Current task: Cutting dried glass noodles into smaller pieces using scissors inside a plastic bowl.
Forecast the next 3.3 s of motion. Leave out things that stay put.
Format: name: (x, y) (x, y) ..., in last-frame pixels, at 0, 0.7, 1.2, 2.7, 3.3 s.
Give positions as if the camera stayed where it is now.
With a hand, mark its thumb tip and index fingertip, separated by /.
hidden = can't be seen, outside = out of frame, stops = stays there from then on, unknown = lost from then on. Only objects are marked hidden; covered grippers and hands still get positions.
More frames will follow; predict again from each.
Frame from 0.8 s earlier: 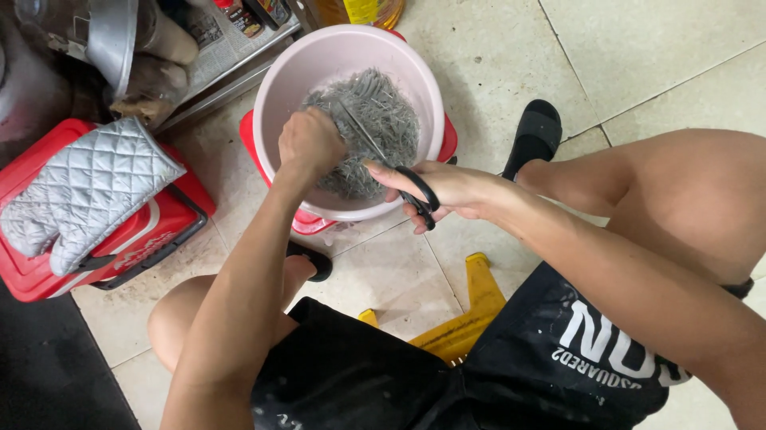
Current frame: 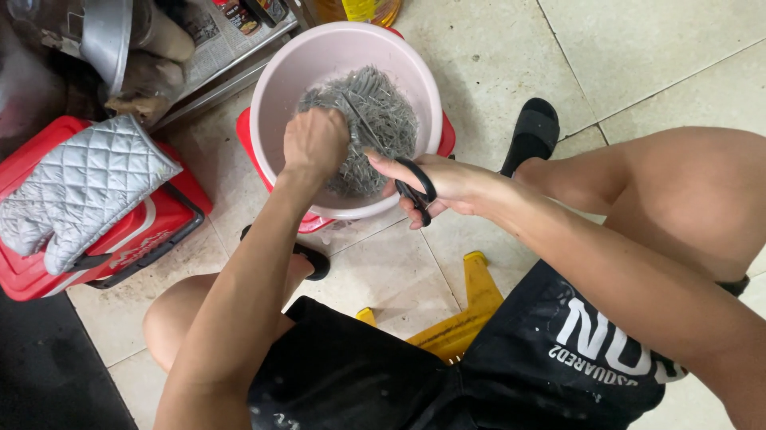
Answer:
black-handled scissors: (389, 166) (394, 168) (400, 171) (392, 169) (397, 150)
left hand: (330, 114)/(330, 142) (317, 128)/(315, 139) (330, 125)/(325, 134) (342, 138)/(321, 123) (345, 125)/(322, 112)

